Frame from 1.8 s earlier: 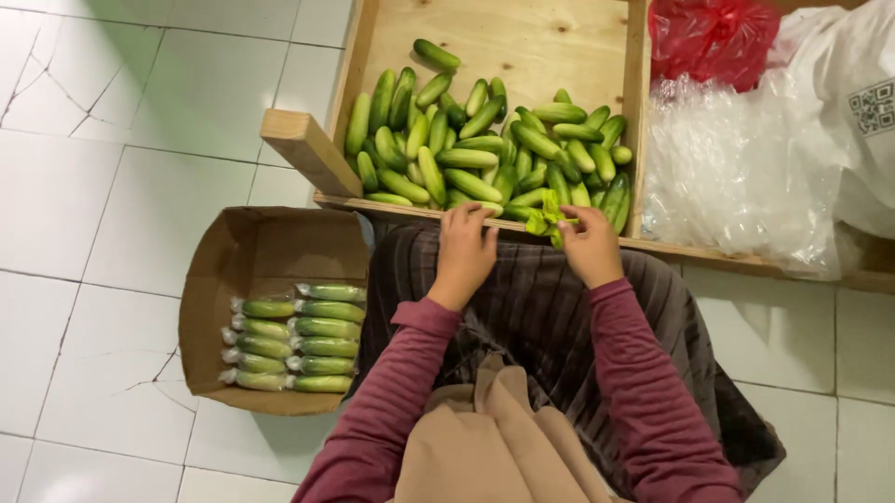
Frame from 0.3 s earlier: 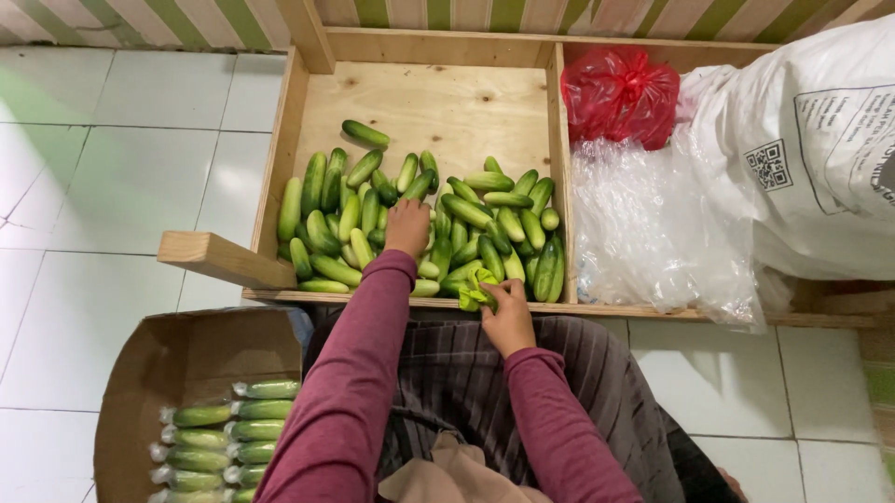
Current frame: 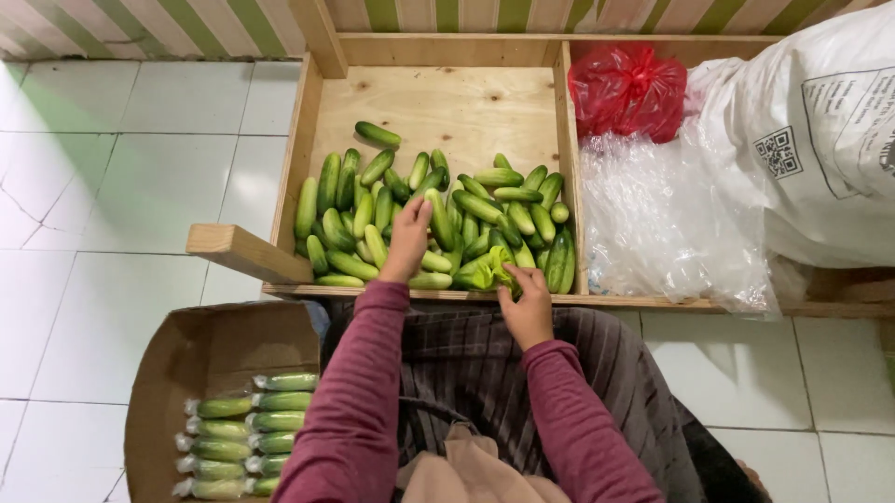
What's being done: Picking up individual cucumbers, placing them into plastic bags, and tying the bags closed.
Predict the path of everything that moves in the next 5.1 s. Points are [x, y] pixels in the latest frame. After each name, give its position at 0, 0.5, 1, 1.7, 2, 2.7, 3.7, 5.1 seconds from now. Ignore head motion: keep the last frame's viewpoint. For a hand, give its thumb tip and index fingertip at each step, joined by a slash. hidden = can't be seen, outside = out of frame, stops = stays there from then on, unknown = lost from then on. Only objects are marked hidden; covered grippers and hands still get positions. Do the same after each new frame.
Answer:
green cucumber: [439, 219] [450, 285] [455, 294] [466, 308] [462, 293] [466, 291] stops
lime green cloth: [488, 270] [437, 308] [450, 300] [471, 286] [449, 306] [450, 310] [454, 306] [463, 307]
left hand: [428, 204]/[432, 196] [439, 265]/[448, 268] [445, 271]/[454, 275] [472, 281]/[474, 280] [453, 270]/[461, 273] [460, 275]/[465, 276] [452, 271]/[459, 271] [459, 274]/[464, 274]
right hand: [503, 288]/[504, 264] [435, 326]/[437, 306] [451, 320]/[451, 304] [475, 298]/[480, 284] [454, 324]/[455, 306] [456, 320]/[457, 300] [469, 317]/[453, 302] [483, 304]/[466, 289]

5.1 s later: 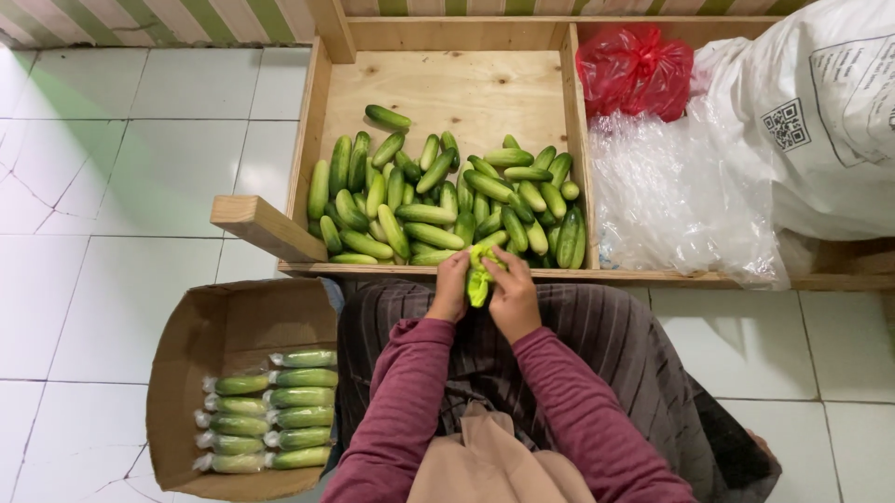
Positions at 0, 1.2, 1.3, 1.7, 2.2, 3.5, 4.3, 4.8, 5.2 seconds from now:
green cucumber: [480, 263] [473, 262] [475, 264] [479, 263] [480, 263] [483, 279] [480, 281] [471, 265] [480, 277]
lime green cloth: [480, 275] [463, 295] [474, 282] [499, 258] [477, 275] [491, 259] [489, 265] [468, 286] [484, 271]
left hand: [471, 250]/[476, 250] [459, 239]/[468, 239] [473, 244]/[479, 248] [473, 242]/[481, 236] [472, 244]/[475, 248] [487, 257]/[488, 255] [480, 256]/[484, 255] [464, 243]/[467, 244] [479, 250]/[484, 255]
right hand: [498, 273]/[483, 258] [473, 285]/[464, 271] [486, 273]/[479, 258] [516, 258]/[514, 239] [477, 279]/[474, 267] [502, 261]/[500, 244] [498, 263]/[493, 249] [472, 285]/[461, 276] [493, 267]/[489, 254]

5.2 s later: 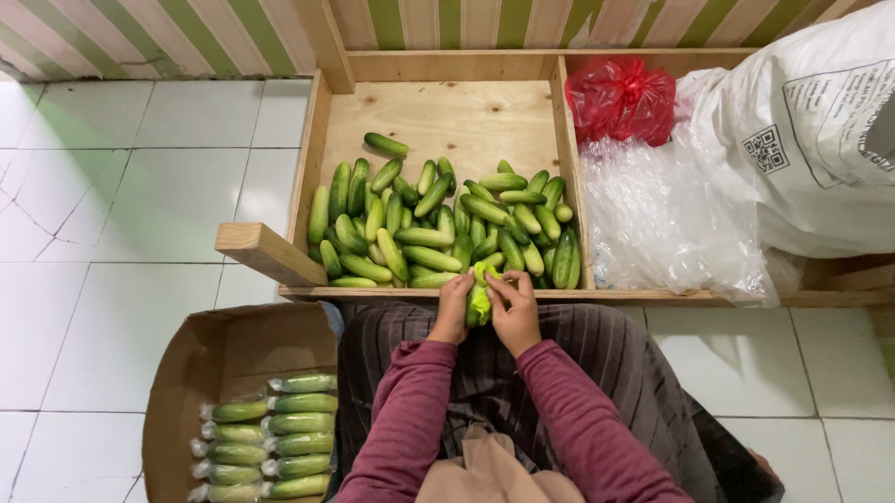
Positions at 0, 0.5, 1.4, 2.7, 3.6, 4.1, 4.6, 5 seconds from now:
green cucumber: [477, 298] [481, 305] [471, 294] [478, 305] [457, 290] [473, 310] [468, 297] [469, 294]
lime green cloth: [481, 292] [489, 282] [477, 296] [492, 284] [457, 311] [486, 289] [474, 296] [473, 297]
left hand: [476, 271]/[480, 276] [483, 274]/[486, 281] [465, 271]/[472, 272] [479, 277]/[485, 272] [448, 272]/[455, 270] [474, 281]/[482, 276] [466, 270]/[472, 274] [464, 274]/[473, 276]
right hand: [489, 289]/[485, 275] [501, 280]/[497, 267] [479, 300]/[473, 284] [499, 284]/[494, 270] [464, 314]/[451, 306] [492, 287]/[487, 273] [480, 292]/[473, 280] [481, 294]/[472, 284]

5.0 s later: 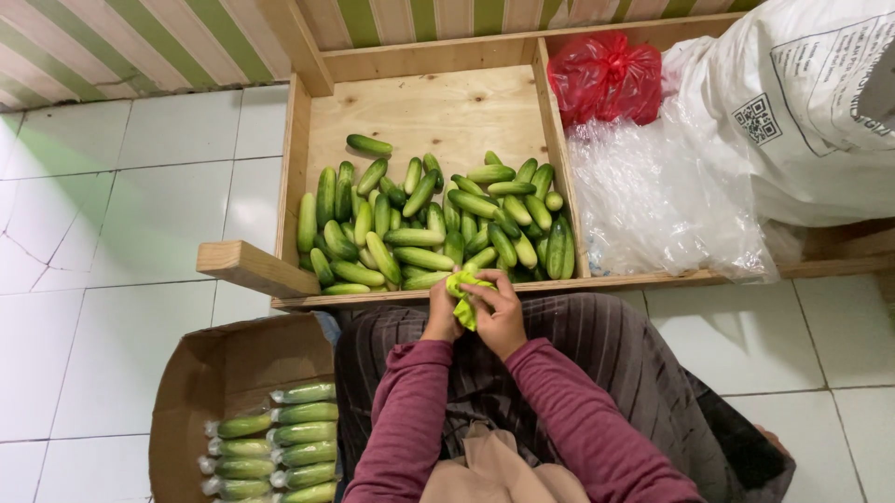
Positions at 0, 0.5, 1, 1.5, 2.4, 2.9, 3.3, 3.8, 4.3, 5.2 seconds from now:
green cucumber: [464, 291] [463, 289] [471, 291] [545, 279] [629, 298] [627, 300] [649, 288] [594, 262] [594, 273] [554, 311]
lime green cloth: [464, 296] [462, 297] [494, 254] [501, 259] stops
clear plastic bag: hidden hidden hidden hidden [616, 198] [613, 194] [558, 234] [513, 298] [502, 312] [538, 334]
left hand: [458, 271]/[467, 272] [459, 266]/[465, 273] [460, 266]/[468, 269] [536, 254]/[535, 253] [628, 214]/[621, 213] [604, 190]/[603, 190] [544, 233]/[545, 229] [500, 301]/[505, 292] [507, 297]/[502, 292] [550, 341]/[538, 302]
right hand: [471, 293]/[461, 283] [466, 293]/[459, 281] [504, 260]/[517, 237] [536, 289]/[541, 280] [626, 303]/[620, 296] [623, 306]/[620, 298] [626, 283]/[628, 284] [552, 254]/[577, 251] [574, 274]/[580, 264] [553, 324]/[583, 283]

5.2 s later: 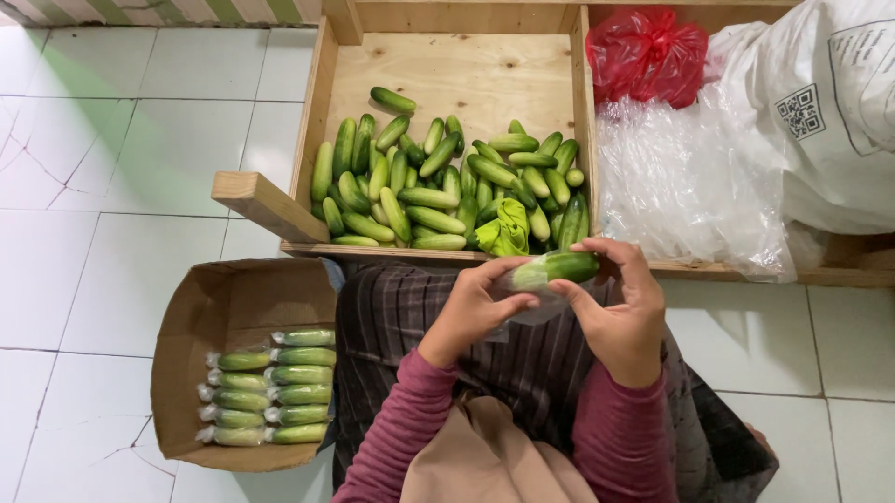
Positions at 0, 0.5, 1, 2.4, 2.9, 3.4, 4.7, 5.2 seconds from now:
green cucumber: [551, 270] [522, 280] [522, 294] [484, 283] [475, 274] [463, 273] [497, 314] [495, 312]
clear plastic bag: [531, 291] [530, 299] [531, 301] [473, 219] [474, 211] [473, 223] [539, 283] [536, 282]
left hand: [543, 302]/[536, 262] [545, 299]/[533, 273] [553, 302]/[542, 276] [527, 268]/[505, 233] [514, 264]/[487, 237] [508, 272]/[488, 244] [535, 336]/[531, 309] [533, 332]/[529, 306]
right hand: [547, 280]/[584, 241] [533, 288]/[548, 261] [540, 281]/[543, 288] [507, 291]/[509, 284] [489, 307]/[489, 293] [509, 300]/[512, 258] [611, 234]/[599, 221] [591, 233]/[602, 238]

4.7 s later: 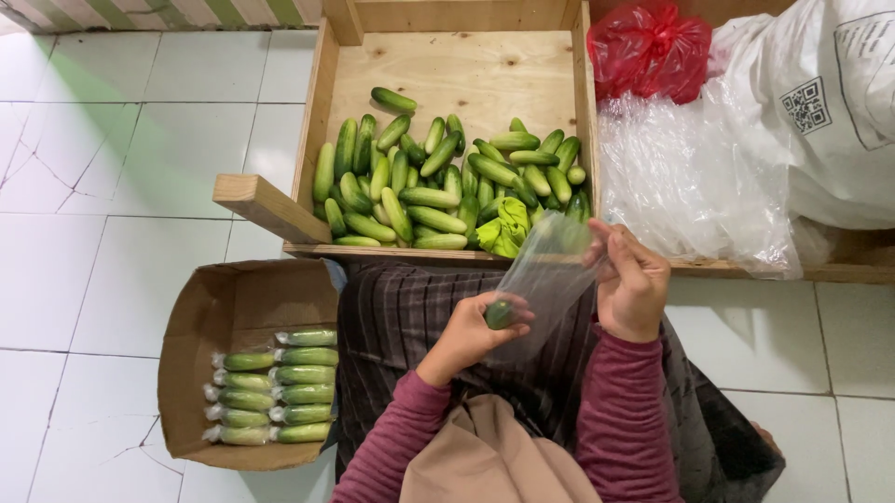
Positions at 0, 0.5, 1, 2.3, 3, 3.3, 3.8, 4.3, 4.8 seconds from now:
green cucumber: [498, 314] [496, 312] [496, 311] [487, 293] [482, 283] [466, 273] [454, 273] [468, 267] [470, 261]
clear plastic bag: [540, 284] [537, 283] [539, 282] [511, 253] [473, 210] [443, 206] [421, 204] [440, 204] [434, 200]
left hand: [537, 337]/[533, 310] [534, 333]/[530, 306] [536, 336]/[530, 307] [531, 299]/[519, 266] [493, 248]/[499, 226] [470, 236]/[473, 218] [432, 229]/[451, 215] [465, 249]/[443, 219] [487, 254]/[441, 219]
right hand: [612, 234]/[600, 221] [592, 233]/[603, 238] [605, 235]/[618, 241] [584, 245]/[580, 210] [495, 290]/[499, 276] [502, 270]/[496, 255] [462, 304]/[455, 276] [474, 299]/[477, 263] [472, 297]/[479, 261]

